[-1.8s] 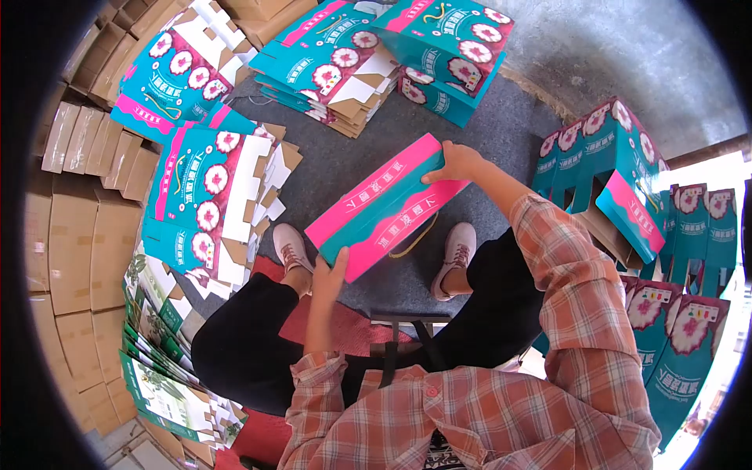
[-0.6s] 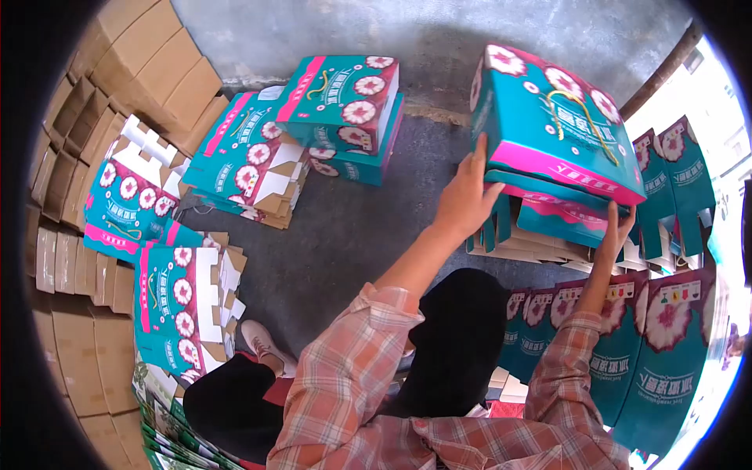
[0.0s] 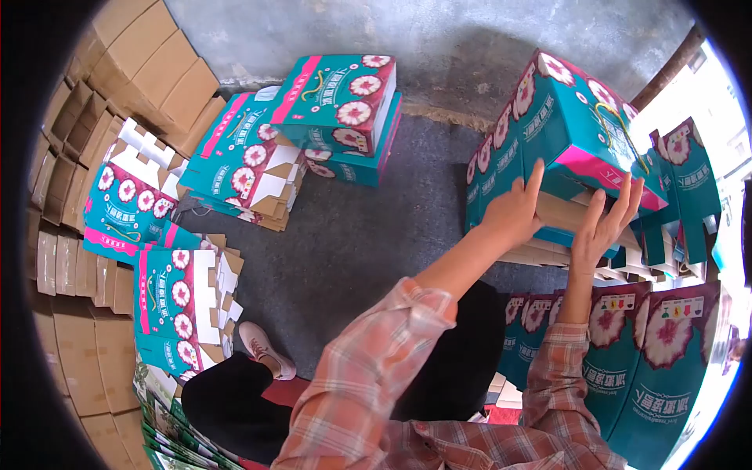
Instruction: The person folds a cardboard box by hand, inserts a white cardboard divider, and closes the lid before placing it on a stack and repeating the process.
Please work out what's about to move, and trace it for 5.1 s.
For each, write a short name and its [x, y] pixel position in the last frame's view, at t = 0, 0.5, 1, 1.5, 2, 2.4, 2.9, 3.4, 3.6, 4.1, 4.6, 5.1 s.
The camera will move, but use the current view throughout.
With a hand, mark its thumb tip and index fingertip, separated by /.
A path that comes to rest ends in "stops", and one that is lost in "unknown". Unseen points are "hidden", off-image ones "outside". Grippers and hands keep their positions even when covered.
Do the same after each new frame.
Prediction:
teal and pink cardboard gift box: [179, 305] [179, 305] [179, 305] [176, 309] [177, 313] [176, 314] [176, 316] [166, 313] [147, 310] [195, 284] [298, 318] [301, 294]
left hand: [536, 216]/[532, 156] [271, 353]/[266, 319] [226, 382]/[224, 382] [213, 374]/[215, 377] [208, 373]/[212, 379] [202, 368]/[206, 373] [202, 373]/[209, 377] [179, 363]/[185, 357] [149, 349]/[153, 340] [174, 380]/[182, 358] [291, 396]/[269, 376] [270, 382]/[244, 353]
right hand: [607, 187]/[636, 175] [565, 144]/[590, 126] [439, 173]/[447, 135] [272, 266]/[263, 246] [281, 298]/[270, 280] [280, 302]/[269, 284] [283, 304]/[273, 286] [290, 306]/[280, 287] [277, 317]/[270, 297] [237, 254]/[239, 259] [263, 298]/[269, 302] [306, 238]/[313, 244]

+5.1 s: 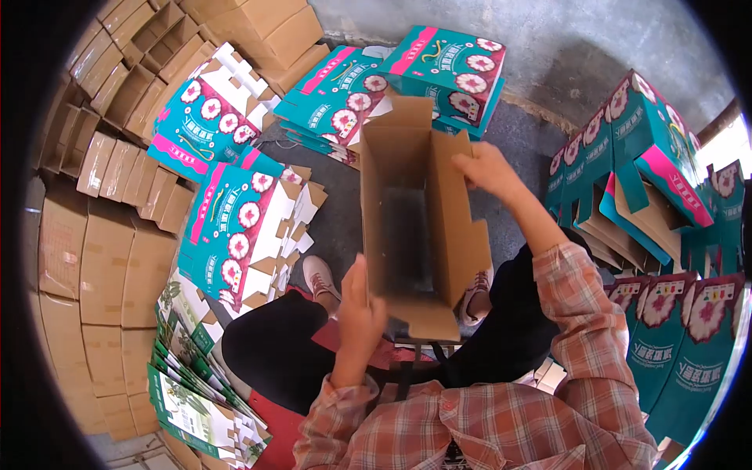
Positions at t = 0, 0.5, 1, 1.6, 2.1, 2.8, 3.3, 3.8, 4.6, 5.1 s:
teal and pink cardboard gift box: [417, 217] [415, 227] [418, 234] [415, 223] [403, 240] [369, 236] [371, 234] [361, 238] [399, 261] [373, 212]
left hand: [371, 294]/[358, 254] [403, 319]/[409, 277] [418, 337]/[413, 293] [450, 295]/[430, 266] [379, 311]/[391, 288] [354, 276]/[322, 257] [375, 285]/[355, 260] [334, 282]/[309, 267] [318, 272]/[331, 271] [303, 273]/[313, 263]
right hand: [454, 157]/[453, 167] [444, 155]/[452, 160] [444, 158]/[448, 164] [448, 159]/[451, 161] [473, 142]/[460, 162] [424, 214]/[416, 177] [423, 240]/[405, 214] [417, 211]/[416, 192] [443, 179]/[440, 195] [457, 174]/[452, 176]

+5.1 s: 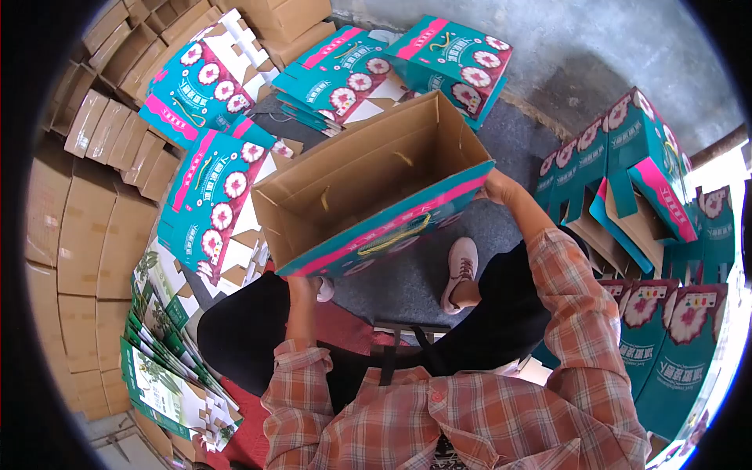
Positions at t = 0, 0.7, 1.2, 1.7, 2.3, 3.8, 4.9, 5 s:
teal and pink cardboard gift box: [370, 188] [387, 221] [390, 217] [394, 220] [394, 221] [389, 226] [399, 225] [399, 225]
left hand: [291, 245]/[301, 236] [348, 242]/[341, 234] [361, 246]/[343, 240] [327, 254]/[325, 246] [343, 247]/[343, 242] [354, 259]/[318, 229] [329, 241]/[329, 241] [347, 248]/[340, 245]
right hand: [460, 158]/[452, 161] [443, 193]/[448, 190] [431, 186]/[437, 178] [443, 156]/[456, 149] [436, 155]/[440, 164] [435, 205]/[422, 172] [443, 205]/[459, 168] [441, 206]/[462, 176]

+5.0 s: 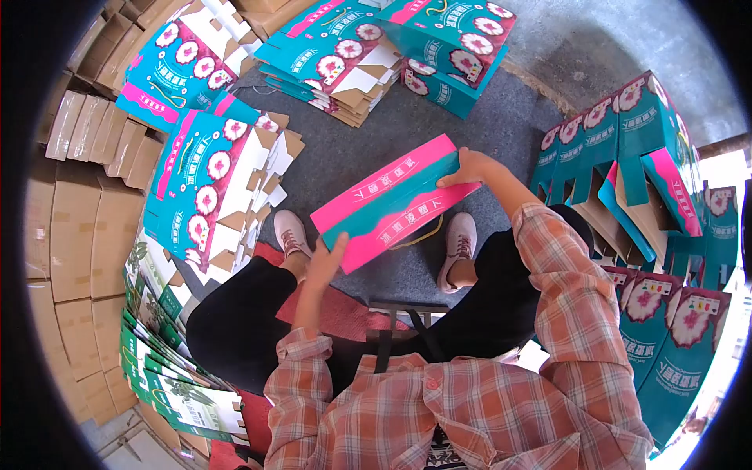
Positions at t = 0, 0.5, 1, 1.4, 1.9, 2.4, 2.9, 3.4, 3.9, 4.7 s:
teal and pink cardboard gift box: [394, 203] [387, 201] [489, 99] [688, 135] [700, 156] [695, 131] stops
teal and pink cardboard gift box: [204, 188] [204, 188] [204, 188] [204, 188] [204, 188] [204, 188] [204, 188] [204, 188] [208, 189] [190, 179]
left hand: [337, 231]/[330, 226] [340, 232]/[333, 237] [417, 200]/[402, 170] [662, 148]/[656, 82] [690, 174]/[692, 124] [551, 201]/[556, 165] [268, 265]/[253, 233] [257, 249]/[268, 240] [215, 266]/[212, 268] [171, 223]/[175, 216]
right hand: [440, 184]/[462, 150] [436, 176]/[455, 149] [613, 135]/[642, 98] [725, 235]/[728, 230] [714, 226]/[719, 232] [638, 221]/[646, 208] [468, 202]/[461, 184] [435, 196]/[432, 176] [415, 192]/[410, 175] [417, 197]/[412, 179]

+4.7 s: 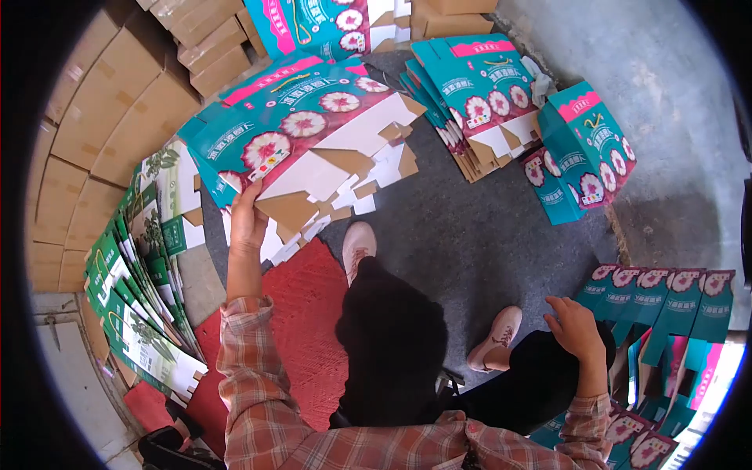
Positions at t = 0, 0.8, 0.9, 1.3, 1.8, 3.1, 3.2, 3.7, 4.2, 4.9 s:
teal and pink cardboard gift box: [294, 135] [501, 230] [507, 255] [497, 291] [515, 262] [524, 262] [520, 259] [521, 262] [501, 278] [490, 274]
left hand: [256, 180]/[262, 172] [531, 236]/[511, 216] [569, 304]/[540, 240] [544, 282]/[535, 234] [510, 310]/[536, 248] [518, 296]/[533, 265] [522, 294]/[530, 268] [536, 367]/[543, 346] [478, 366]/[497, 348] [494, 342]/[501, 315]
right hand: [549, 314]/[552, 297] [590, 314]/[587, 297] [602, 300]/[589, 296] [573, 286]/[559, 292] [609, 242]/[597, 249] [532, 359]/[543, 346] [532, 340]/[545, 327] [527, 321]/[533, 312] [628, 262]/[609, 252] [557, 313]/[578, 272]

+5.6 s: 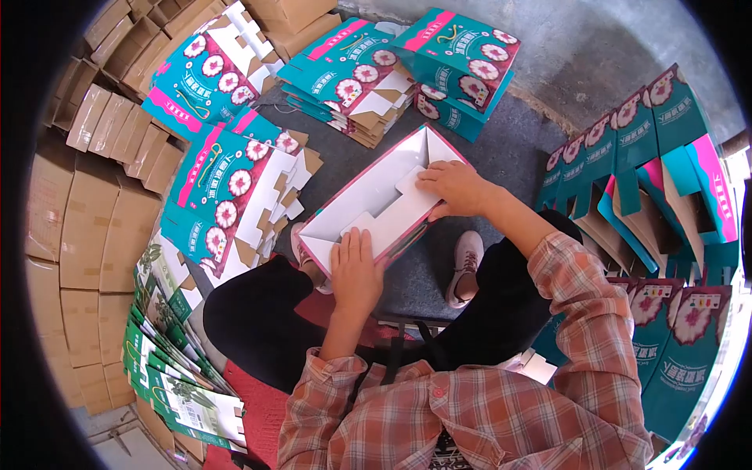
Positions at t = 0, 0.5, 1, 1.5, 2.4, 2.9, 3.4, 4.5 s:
teal and pink cardboard gift box: [385, 206] [383, 202] [391, 215] [384, 191] [388, 223] [384, 221] [387, 222] [393, 222]
left hand: [382, 257]/[364, 229] [380, 258]/[361, 230] [286, 232]/[310, 235] [299, 233]/[309, 224] [333, 234]/[315, 228] [352, 237]/[333, 237] [344, 237]/[334, 235] [309, 248]/[313, 243]
right hand: [435, 217]/[420, 181] [431, 198]/[432, 177] [460, 124]/[451, 153] [478, 130]/[459, 150] [435, 186]/[449, 182] [443, 205]/[449, 203] [450, 184]/[450, 183] [442, 186]/[445, 168]

